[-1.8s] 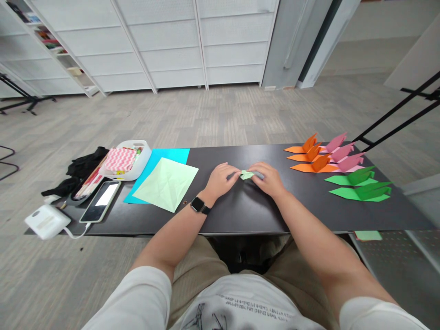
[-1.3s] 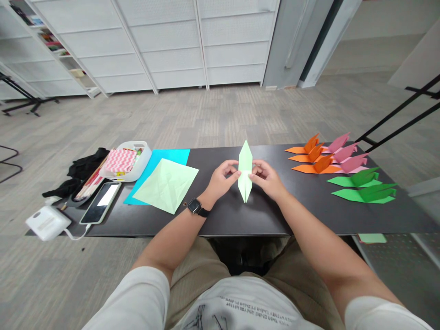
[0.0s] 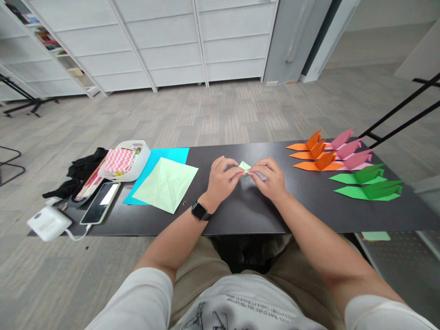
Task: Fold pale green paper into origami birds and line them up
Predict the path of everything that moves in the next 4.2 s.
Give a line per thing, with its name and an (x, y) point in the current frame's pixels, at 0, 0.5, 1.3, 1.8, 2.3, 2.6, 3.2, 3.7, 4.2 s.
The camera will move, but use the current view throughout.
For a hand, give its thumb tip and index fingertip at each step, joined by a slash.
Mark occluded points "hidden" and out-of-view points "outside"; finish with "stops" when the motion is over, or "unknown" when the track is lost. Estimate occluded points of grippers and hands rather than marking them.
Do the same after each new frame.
pale green origami bird: (245, 169) (245, 168) (247, 164) (243, 171) (246, 172) (244, 171) (240, 174) (243, 179) (243, 175)
left hand: (243, 173)/(245, 173) (243, 173)/(244, 172) (241, 173)/(238, 162) (242, 172)/(239, 174) (243, 173)/(243, 170) (240, 171)/(240, 170) (234, 168)/(235, 171) (237, 170)/(237, 173) (241, 173)/(242, 172)
right hand: (249, 173)/(247, 174) (250, 173)/(248, 172) (247, 174)/(247, 168) (244, 176)/(248, 178) (249, 170)/(251, 173) (248, 172)/(249, 173) (251, 172)/(246, 165) (246, 178)/(247, 172) (243, 180)/(244, 177)

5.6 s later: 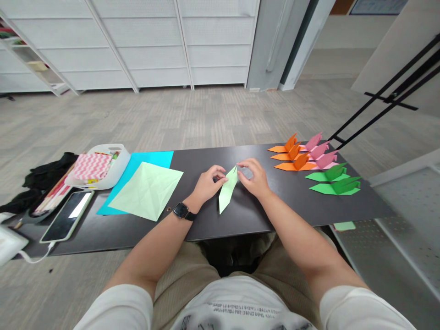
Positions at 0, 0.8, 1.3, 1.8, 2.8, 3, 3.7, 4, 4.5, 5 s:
pale green origami bird: (228, 186) (227, 183) (227, 183) (229, 181) (228, 179) (229, 180) (229, 180) (229, 181) (304, 176) (307, 176)
left hand: (227, 180)/(225, 174) (223, 176)/(223, 170) (225, 176)/(225, 171) (226, 178)/(226, 178) (222, 174)/(222, 175) (224, 177)/(224, 176) (224, 181)/(222, 182) (224, 179)/(224, 179) (218, 175)/(221, 173) (217, 177)/(221, 177)
right hand: (239, 171)/(236, 166) (239, 173)/(238, 172) (237, 172)/(237, 172) (236, 173)/(235, 172) (233, 177)/(232, 172) (233, 178)/(234, 178) (233, 181)/(234, 180) (234, 182)/(236, 183) (309, 181)/(310, 189) (313, 182)/(310, 185)

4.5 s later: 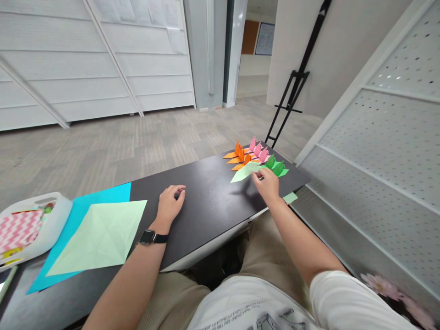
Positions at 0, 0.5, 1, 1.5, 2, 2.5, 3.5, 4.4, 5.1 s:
right hand: (253, 173)/(256, 179) (259, 173)/(259, 176) (258, 174)/(258, 175) (258, 173)/(257, 174) (256, 174)/(256, 175) (255, 174)/(256, 175) (268, 180)/(269, 177) (268, 182)/(267, 179) (225, 178)/(220, 176)

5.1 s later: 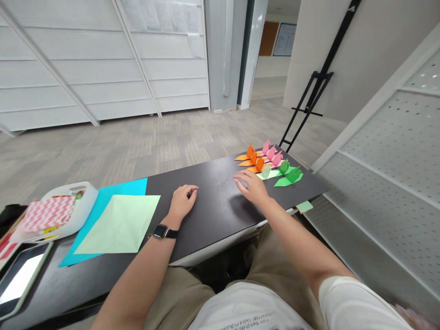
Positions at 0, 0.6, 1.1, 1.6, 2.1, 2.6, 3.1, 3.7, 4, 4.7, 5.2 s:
pale green paper sheet: (121, 224) (119, 221) (121, 220) (180, 193) (205, 200) (206, 198) (205, 199) (204, 199) (203, 199) (203, 192) (202, 192)
left hand: (194, 191)/(198, 190) (151, 212)/(141, 207) (135, 227)/(132, 226) (196, 200)/(193, 201) (210, 197)/(209, 190) (206, 195)/(203, 184) (208, 215)/(207, 195) (204, 223)/(205, 206) (198, 217)/(200, 211) (183, 208)/(187, 198) (186, 206)/(185, 206)
right hand: (236, 180)/(231, 178) (220, 173)/(216, 172) (219, 175)/(215, 174) (223, 172)/(220, 170) (223, 172)/(219, 169) (209, 193)/(206, 183) (209, 193)/(207, 182) (216, 202)/(211, 188) (227, 189)/(218, 180) (227, 188)/(220, 188) (224, 193)/(223, 195)

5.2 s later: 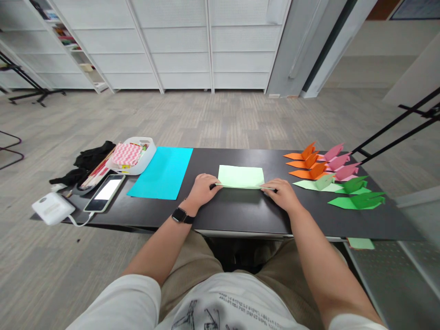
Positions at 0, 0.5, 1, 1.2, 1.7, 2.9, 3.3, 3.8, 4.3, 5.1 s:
left hand: (222, 186)/(220, 186) (218, 178)/(215, 167) (246, 190)/(248, 176) (244, 190)/(247, 177) (242, 186)/(246, 176) (242, 188)/(244, 175) (243, 188)/(246, 176) (221, 185)/(226, 174) (234, 178)/(235, 173) (242, 188)/(242, 182)
right hand: (262, 188)/(260, 190) (261, 185)/(263, 170) (260, 185)/(263, 167) (260, 184)/(261, 170) (260, 182)/(259, 175) (264, 185)/(265, 179) (251, 183)/(250, 175) (250, 185)/(249, 176) (250, 184)/(248, 176) (266, 172)/(268, 166)

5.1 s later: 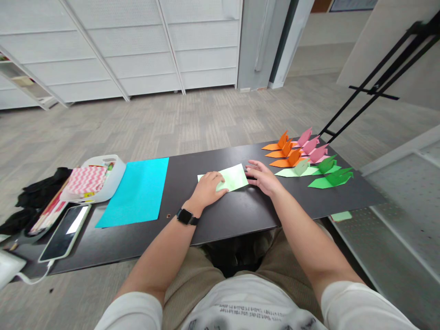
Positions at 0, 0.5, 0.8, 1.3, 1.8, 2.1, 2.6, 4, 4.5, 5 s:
pale green paper sheet: (224, 180) (234, 172) (231, 176) (232, 176) (226, 178) stops
left hand: (227, 190)/(225, 183) (222, 186)/(224, 181) (224, 188)/(227, 184) (223, 189)/(226, 185) (223, 190)/(220, 184) (216, 186)/(218, 186) (215, 184)/(217, 181) (220, 188)/(220, 181) stops
right hand: (247, 169)/(248, 162) (252, 170)/(252, 163) (242, 174)/(243, 160) (244, 175)/(247, 158) (232, 188)/(229, 169) (232, 186)/(226, 177) (230, 189)/(223, 182) (236, 180)/(233, 176) (237, 180)/(235, 170) (237, 181)/(233, 179)

